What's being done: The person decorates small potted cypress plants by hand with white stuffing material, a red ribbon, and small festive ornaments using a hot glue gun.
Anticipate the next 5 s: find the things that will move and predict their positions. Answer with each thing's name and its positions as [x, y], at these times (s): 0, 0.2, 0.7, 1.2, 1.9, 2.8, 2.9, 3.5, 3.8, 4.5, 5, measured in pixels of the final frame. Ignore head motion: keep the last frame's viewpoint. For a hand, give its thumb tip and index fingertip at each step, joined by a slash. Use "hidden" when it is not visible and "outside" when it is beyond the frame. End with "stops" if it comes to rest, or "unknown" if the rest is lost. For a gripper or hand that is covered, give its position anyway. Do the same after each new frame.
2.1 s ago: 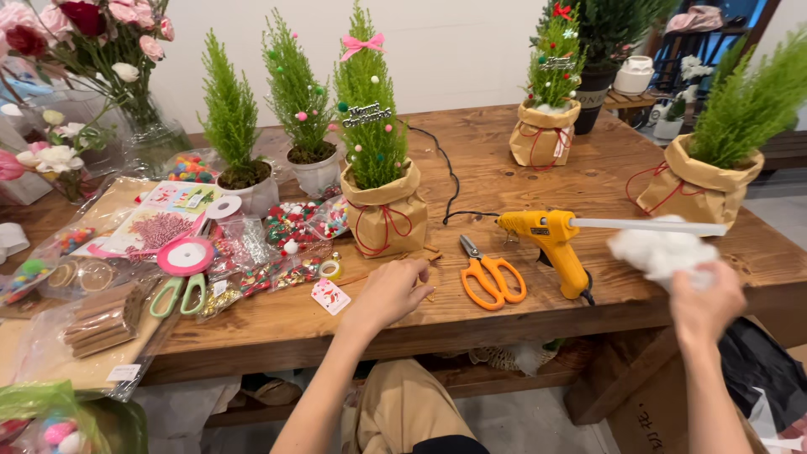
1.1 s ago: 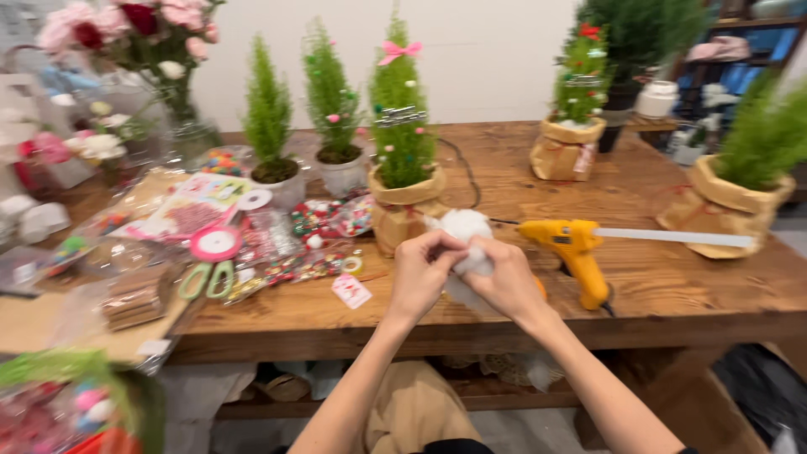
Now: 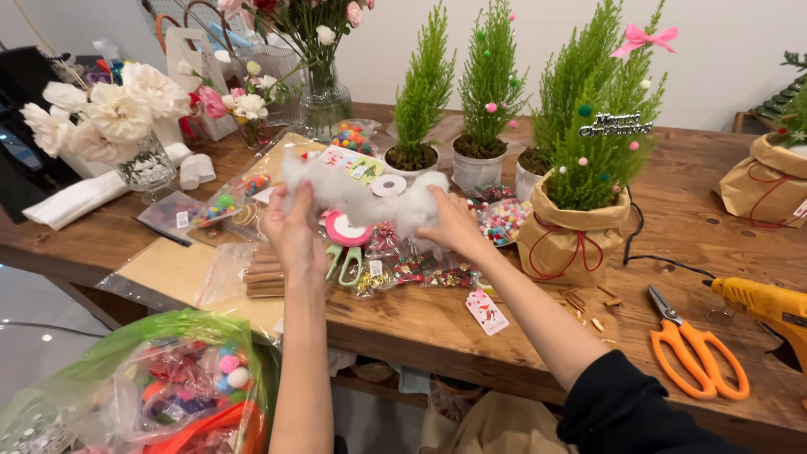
large wad of white stuffing: [385, 202] [385, 210] [431, 210] [424, 221] stops
small tuft of white stuffing: hidden hidden [373, 134] [499, 215] [579, 203] [589, 206] [587, 208] [594, 215] [590, 213] [606, 201] [605, 210]
left hand: [306, 183]/[298, 180] [347, 184]/[335, 180] [361, 138]/[349, 128] [513, 229]/[487, 184] [575, 205]/[563, 200] [568, 208]/[573, 196] [566, 209]/[574, 199] [577, 204]/[574, 214] [565, 208]/[580, 213] [584, 208]/[577, 210] [592, 213]/[593, 212]
right hand: [414, 237]/[429, 189] [400, 235]/[420, 163] [397, 234]/[398, 210] [504, 238]/[507, 216] [600, 216]/[595, 206] [612, 214]/[615, 199] [614, 217]/[606, 206] [589, 231]/[598, 222] [591, 225]/[599, 222] [623, 216]/[626, 201] [599, 228]/[598, 211]

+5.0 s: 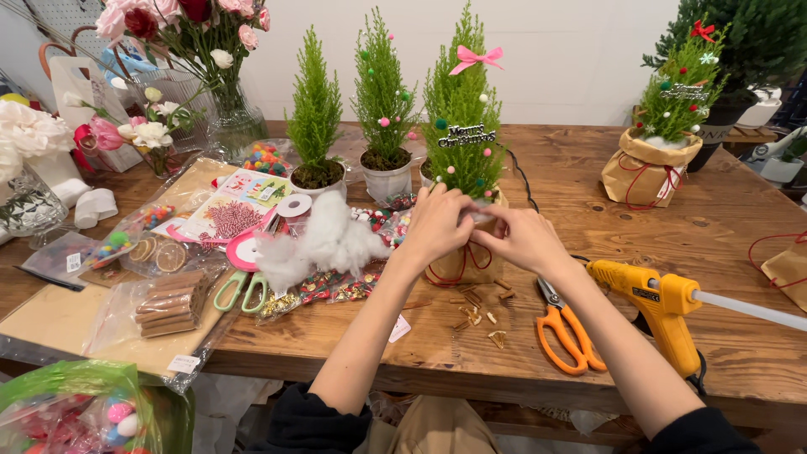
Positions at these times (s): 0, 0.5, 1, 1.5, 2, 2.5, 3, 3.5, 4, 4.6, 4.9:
small tuft of white stuffing: [480, 214] [482, 211] [486, 208] [456, 211] [454, 207] [458, 202] [464, 209] [467, 207] [471, 211] [473, 208] [476, 205]
left hand: [470, 219]/[473, 217] [482, 219]/[483, 209] [490, 219]/[477, 234] [461, 233]/[460, 208] [429, 192]/[438, 199] [449, 211]/[440, 215] [437, 207]/[439, 207] [437, 201]/[439, 203] [446, 205]/[436, 218] [444, 211]/[442, 209] [449, 212]/[439, 200]
right hand: [474, 233]/[476, 216] [499, 219]/[485, 203] [495, 223]/[485, 198] [494, 240]/[483, 213] [459, 241]/[457, 216] [474, 234]/[461, 218] [521, 106]/[489, 141] [515, 116]/[513, 110] [519, 118]/[511, 121] [551, 116]/[508, 123] [540, 172]/[527, 182]

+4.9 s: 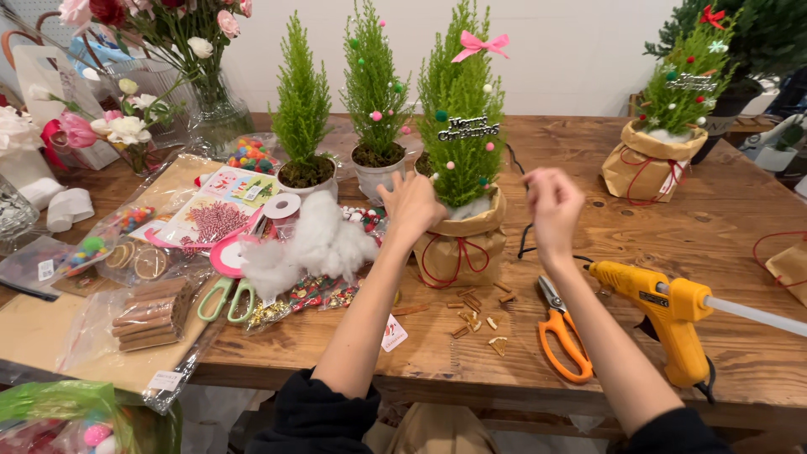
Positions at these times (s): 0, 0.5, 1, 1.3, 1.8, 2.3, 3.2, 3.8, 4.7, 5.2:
left hand: [441, 213]/[431, 200] [441, 199]/[428, 193] [412, 225]/[395, 219] [433, 217]/[426, 221] [437, 207]/[434, 223] [428, 218]/[429, 225] [437, 225]/[435, 231] [414, 203]/[411, 222] [404, 201]/[408, 214] [412, 193]/[408, 209]
right hand: [535, 172]/[522, 182] [469, 214]/[467, 210] [502, 213]/[491, 224] [503, 210]/[491, 222] [498, 215]/[491, 226] [500, 217]/[492, 227] [501, 221]/[498, 226] [501, 206]/[492, 219] [506, 213]/[511, 221] [506, 210]/[504, 218]

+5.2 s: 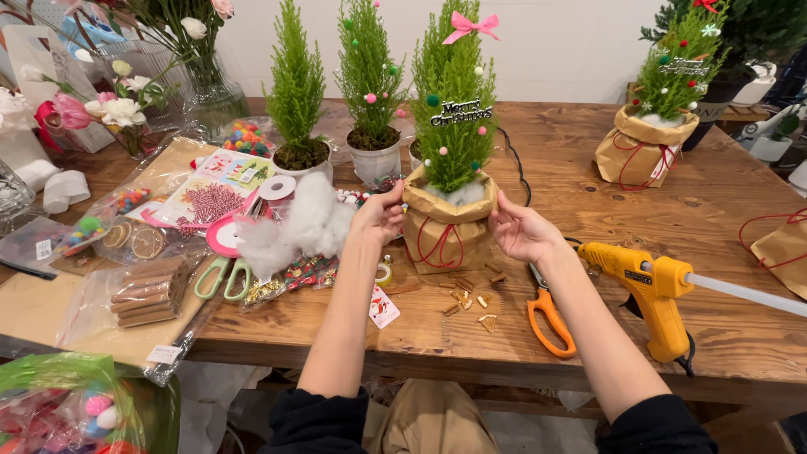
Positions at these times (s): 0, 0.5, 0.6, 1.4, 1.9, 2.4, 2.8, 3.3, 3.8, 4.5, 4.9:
left hand: [406, 176]/[402, 191] [409, 177]/[408, 191] [405, 178]/[409, 190] [408, 177]/[404, 180] [402, 192]/[392, 188] [448, 228]/[429, 219] [470, 234]/[460, 235] [444, 249]/[440, 250] [444, 239]/[428, 231] [425, 221]/[415, 204] [440, 213]/[421, 189]
right hand: [496, 191]/[494, 199] [495, 192]/[493, 202] [496, 195]/[492, 203] [498, 196]/[493, 201] [497, 195]/[491, 200] [496, 209]/[495, 201] [489, 214]/[494, 210] [484, 222]/[480, 227] [498, 215]/[508, 204] [497, 204]/[497, 197] [490, 216]/[492, 198]

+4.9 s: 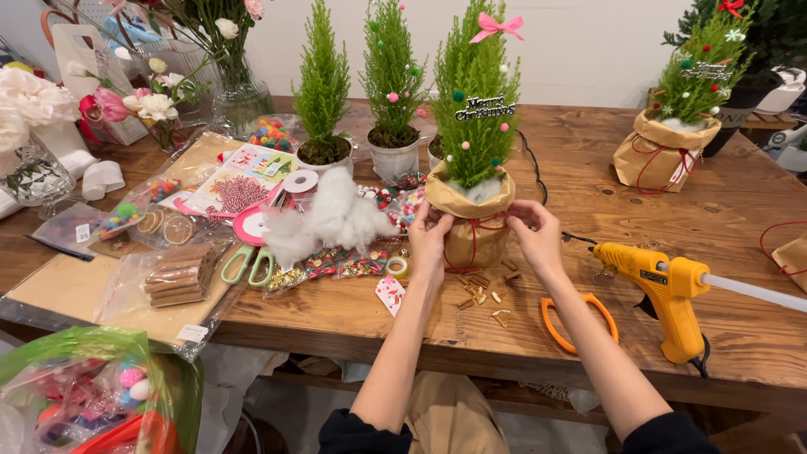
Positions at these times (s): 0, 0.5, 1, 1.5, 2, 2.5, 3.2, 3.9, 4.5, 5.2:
large wad of white stuffing: [328, 218] [328, 218] [328, 218] [328, 218] [335, 215] [339, 211] [348, 209] [329, 208] stops
small tuft of white stuffing: hidden hidden hidden hidden hidden [193, 161] [253, 169] [461, 241] [370, 139] [422, 142]
tiny wisp of white stuffing: hidden hidden hidden hidden hidden hidden hidden hidden [584, 201] [514, 160]
left hand: [456, 214]/[437, 189] [447, 216]/[445, 211] [444, 248]/[438, 242] [251, 219]/[250, 205] [293, 242]/[290, 222] [197, 160]/[187, 157] [256, 166]/[245, 169] [461, 242]/[453, 234] [373, 145]/[367, 138] [432, 146]/[421, 136]
right hand: [505, 218]/[509, 200] [512, 209]/[511, 201] [519, 207]/[517, 198] [451, 227]/[449, 216] [306, 262]/[277, 215] [314, 245]/[316, 248] [321, 246]/[322, 241] [468, 230]/[463, 220] [583, 203]/[580, 193] [507, 166]/[509, 154]

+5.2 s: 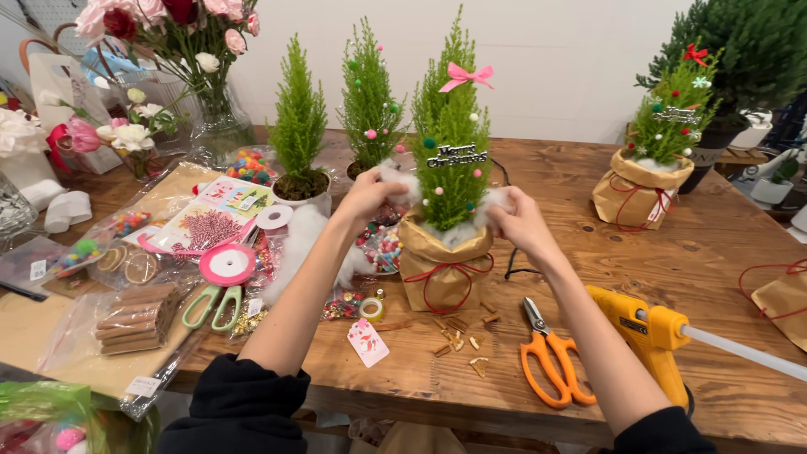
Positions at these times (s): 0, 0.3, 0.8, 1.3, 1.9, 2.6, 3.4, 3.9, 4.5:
left hand: [410, 188]/[401, 178] [409, 196]/[411, 195] [423, 193]/[427, 192] [435, 195]/[438, 193] [422, 189]/[431, 187] [431, 205]/[436, 202] [427, 222]/[426, 221] [430, 217]/[427, 211] [428, 212]/[426, 201]
right hand: [486, 210]/[488, 198] [482, 212]/[473, 218] [490, 215]/[482, 223] [493, 214]/[483, 204] [480, 213]/[484, 218] [465, 215]/[450, 204] [474, 229]/[467, 223] [475, 220]/[467, 212] [483, 211]/[475, 205]

